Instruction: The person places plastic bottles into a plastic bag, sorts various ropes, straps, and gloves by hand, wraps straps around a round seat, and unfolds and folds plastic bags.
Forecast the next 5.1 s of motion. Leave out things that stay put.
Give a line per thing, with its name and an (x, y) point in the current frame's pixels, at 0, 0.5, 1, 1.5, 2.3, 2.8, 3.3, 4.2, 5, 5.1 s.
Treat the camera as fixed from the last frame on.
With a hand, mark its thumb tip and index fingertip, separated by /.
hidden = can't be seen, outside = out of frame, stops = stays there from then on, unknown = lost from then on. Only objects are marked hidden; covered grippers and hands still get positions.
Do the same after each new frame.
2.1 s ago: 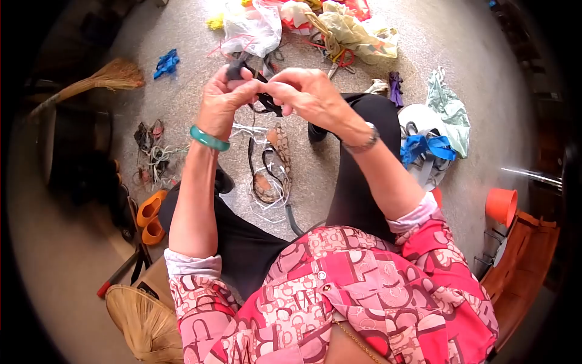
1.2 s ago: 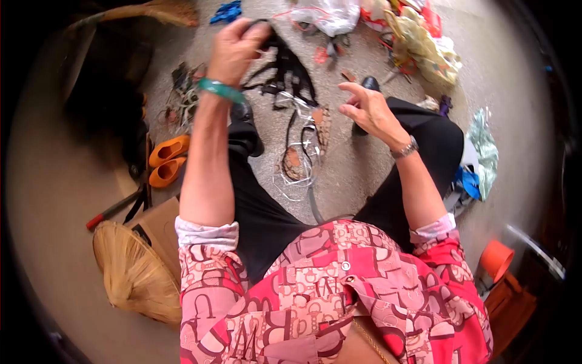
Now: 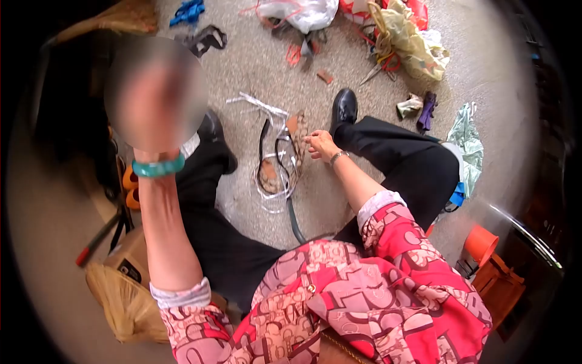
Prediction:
black strap bundle: (206, 40) (261, 152) stops
white plastic bag: (298, 13) (298, 13) (289, 27) (360, 33) (302, 45) (284, 85) (304, 54) (264, 51) (467, 103) (473, 130)
long red string: (268, 9) (268, 9) (267, 45) (305, 89) hidden hidden hidden (311, 91) stops
left hand: (162, 66)/(167, 73) (251, 130)/(243, 116) (257, 106)/(250, 88) (287, 87)/(270, 58) (230, 30)/(254, 28) (251, 29)/(286, 23) (219, 29)/(238, 30) (275, 36)/(288, 36) (276, 65)/(271, 76) (290, 88)/(286, 95)
right hand: (304, 138)/(307, 137) (316, 23)/(334, 32) (327, 26)/(324, 29) (399, 23)/(386, 23) (394, 29)/(391, 31) (351, 29)/(319, 47) (393, 22)/(393, 22) (372, 29)/(367, 28) (499, 150)/(496, 151) (493, 171)/(490, 172)

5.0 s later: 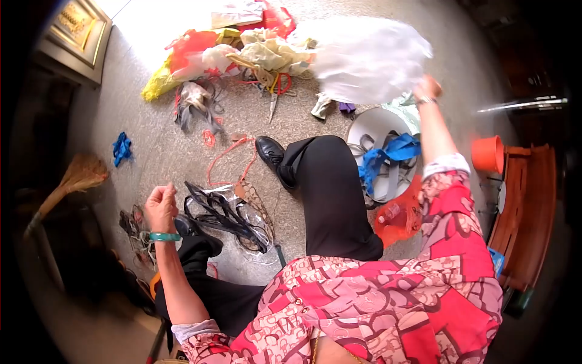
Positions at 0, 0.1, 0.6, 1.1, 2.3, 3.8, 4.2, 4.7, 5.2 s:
white plastic bag: (368, 59) (395, 74) (373, 91) stops
beige rope: (253, 66) (253, 66) (253, 66) (222, 96) (176, 159) (163, 193) (267, 119) (366, 177) (367, 171)
wide blue strap: (388, 157) (388, 157) (388, 157) (388, 157) (388, 157) (388, 157) (385, 158) (424, 175) (393, 179)
left hand: (170, 185)/(173, 193) (187, 192)/(189, 197) (216, 212)/(209, 201) (201, 199)/(196, 190) (136, 208)/(145, 201) (157, 169)/(166, 161) (277, 124)/(269, 113) (375, 177)/(365, 152) (377, 173)/(374, 163)
right hand: (418, 74)/(417, 78) (433, 95)/(431, 98) (291, 74)/(295, 68) (242, 106)/(240, 110) (218, 100)/(217, 105) (405, 170)/(410, 160) (372, 161)/(367, 148) (386, 158)/(385, 154) (378, 150)/(380, 141)

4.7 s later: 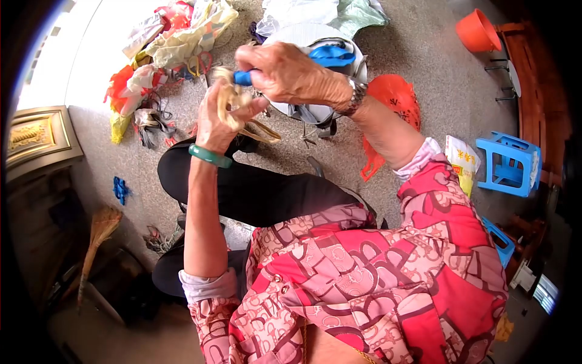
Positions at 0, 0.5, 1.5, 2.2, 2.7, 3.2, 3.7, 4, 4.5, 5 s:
beige rope: (236, 109) (220, 103) (175, 127) (192, 102) (184, 106) (188, 153) (106, 176) (185, 134) (168, 139) (130, 158)
wide blue strap: (314, 59) (249, 94) (175, 151) (249, 137) (232, 142) (182, 187) (180, 163) (233, 157) (217, 158) (181, 159)
gray flat strap: (318, 111) (318, 111) (318, 111) (253, 75) (259, 91) (165, 113) (157, 146) (207, 116) (181, 115) (142, 133)
dark braided rope: (332, 64) (332, 64) (332, 64) (332, 64) (309, 72) (313, 72) (298, 70) (256, 85) (185, 123) (135, 132)
thin gray-beige cord: (259, 97) (259, 97) (259, 97) (259, 97) (259, 97) (259, 97) (259, 97) (259, 97) (259, 97) (260, 55)
left hand: (262, 100)/(240, 79) (256, 95)/(250, 85) (120, 135)/(129, 140) (227, 94)/(231, 89) (218, 102)/(226, 107) (70, 178)/(83, 173) (117, 144)/(129, 131) (222, 113)/(235, 111) (204, 121)/(197, 116) (159, 137)/(163, 114)
right hand: (260, 70)/(255, 67) (223, 72)/(221, 61) (298, 113)/(302, 101) (253, 109)/(248, 103) (317, 78)/(303, 64) (332, 64)/(326, 61) (324, 64)/(325, 56) (284, 85)/(287, 73) (233, 75)/(233, 81) (286, 62)/(291, 66)

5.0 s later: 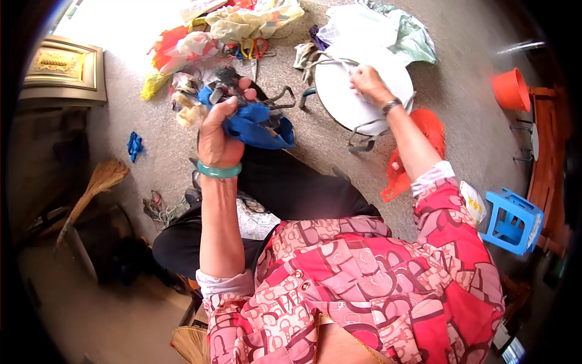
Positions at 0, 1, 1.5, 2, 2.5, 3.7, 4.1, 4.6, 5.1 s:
beige rope: (189, 111) (176, 106) (195, 93) (159, 95) (155, 99) (150, 57) (173, 42) (161, 23) (156, 41)
wide blue strap: (255, 127) (253, 129) (245, 121) (241, 124) (244, 125) (238, 134) (245, 157) (226, 147) (265, 118)
gray flat strap: (218, 89) (204, 90) (226, 88) (197, 60) (230, 98) (219, 88) (217, 63) (199, 35) (223, 41)
dark braided rope: (232, 80) (222, 84) (249, 74) (243, 80) (237, 86) (204, 45) (279, 72) (246, 33) (235, 115)
thin gray-beige cord: (327, 62) (300, 79) (257, 111) (260, 109) (285, 118) (231, 132) (292, 174) (248, 140) (262, 150)
thin gray cord: (371, 126) (371, 126) (371, 126) (371, 126) (371, 131) (267, 44) (322, 135) (291, 120) (306, 113)
left hand: (230, 101)/(236, 82) (217, 91)/(221, 93) (233, 86)/(248, 80) (185, 87)/(193, 83) (192, 84)/(191, 92) (204, 66)/(200, 53) (232, 93)/(242, 72) (217, 54)/(219, 57) (181, 52)/(166, 45)
right hand: (348, 75)/(351, 80) (304, 51)/(291, 55) (284, 139)/(269, 148) (323, 114)/(315, 112) (376, 127)/(378, 120) (288, 68)/(287, 19) (238, 85)/(182, 10) (245, 82)/(225, 60) (269, 79)/(259, 71)

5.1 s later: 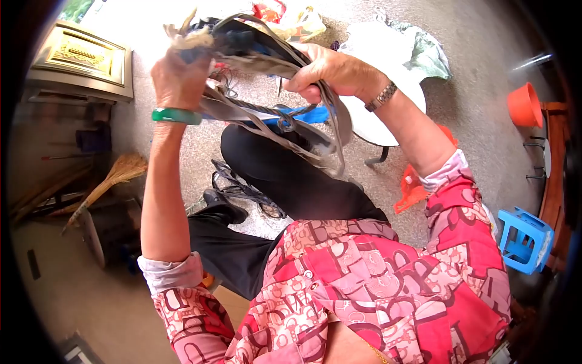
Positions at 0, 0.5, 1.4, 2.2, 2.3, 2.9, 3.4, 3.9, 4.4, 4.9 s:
beige rope: (189, 38) (173, 10) (322, 90) (365, 107) stops
wide blue strap: (286, 115) (314, 47) (408, 115) (450, 169) stops
gray flat strap: (250, 45) (257, 9) (396, 110) hidden hidden hidden hidden hidden hidden hidden
dark braided rope: (259, 109) (299, 34) hidden hidden hidden hidden hidden hidden hidden hidden
thin gray-beige cord: (282, 136) (275, 63) (420, 107) hidden hidden hidden hidden hidden hidden hidden
gray flat strap: hidden (213, 104) (213, 104) (213, 104) (213, 104) (213, 104) (251, 130) (152, 152) (144, 160) (139, 198)
off-white work gloves: hidden hidden (205, 86) (205, 86) (205, 86) (205, 86) (256, 114) (191, 131) (215, 112) (228, 59)
small red string bundle: hidden hidden (222, 122) (222, 122) (222, 122) (222, 122) (239, 145) (245, 166) stops
left hand: (212, 51)/(197, 43) (230, 23)/(232, 16) (352, 110)/(345, 110) (190, 147)/(192, 144) (186, 173)/(187, 169) (176, 207)/(176, 195) (168, 215)/(166, 200) (146, 196)/(150, 187) (130, 188)/(134, 186) (113, 198)/(116, 201)
right hand: (292, 81)/(283, 73) (362, 6)/(358, 3) (362, 113)/(362, 85) (299, 69)/(297, 62) (287, 82)/(287, 76) (213, 105)/(206, 82) (244, 127)/(240, 131) (154, 163)/(156, 159) (159, 150)/(159, 142) (159, 100)/(175, 89)

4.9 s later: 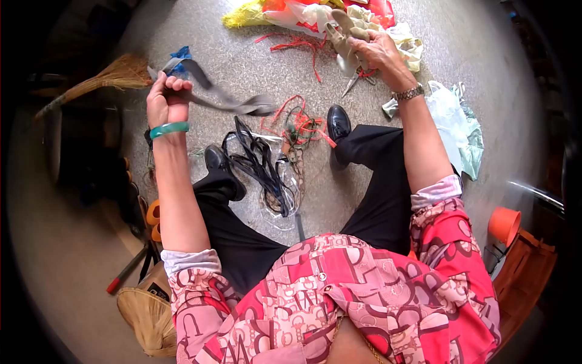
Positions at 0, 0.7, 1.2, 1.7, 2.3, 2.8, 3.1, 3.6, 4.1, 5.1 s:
gray flat strap: (211, 91) (350, 24) (480, 164) (445, 168) (415, 185) (320, 231) (320, 231) hidden hidden hidden
off-white work gloves: (346, 44) (339, 92) stops
dark green rope: (293, 129) (293, 129) (293, 129) (293, 129) (293, 129) (293, 129) (298, 129) (305, 129) (273, 101) (283, 59)
left hand: (163, 71)/(168, 77) (278, 81)/(274, 69) (320, 111)/(315, 97) (303, 116)/(298, 108) (242, 115)/(246, 114) (217, 102)/(225, 102) (210, 102)/(212, 99) (203, 106)/(215, 104) (281, 115)/(273, 95) (182, 84)/(185, 92)
right hand: (349, 40)/(349, 42) (360, 22)/(356, 27) (543, 170)/(535, 165) (422, 175)/(425, 164) (319, 105)/(314, 102) (214, 191)/(183, 172) (219, 181)/(205, 184) (318, 145)/(311, 134) (268, 110)/(268, 117) (367, 73)/(370, 70)

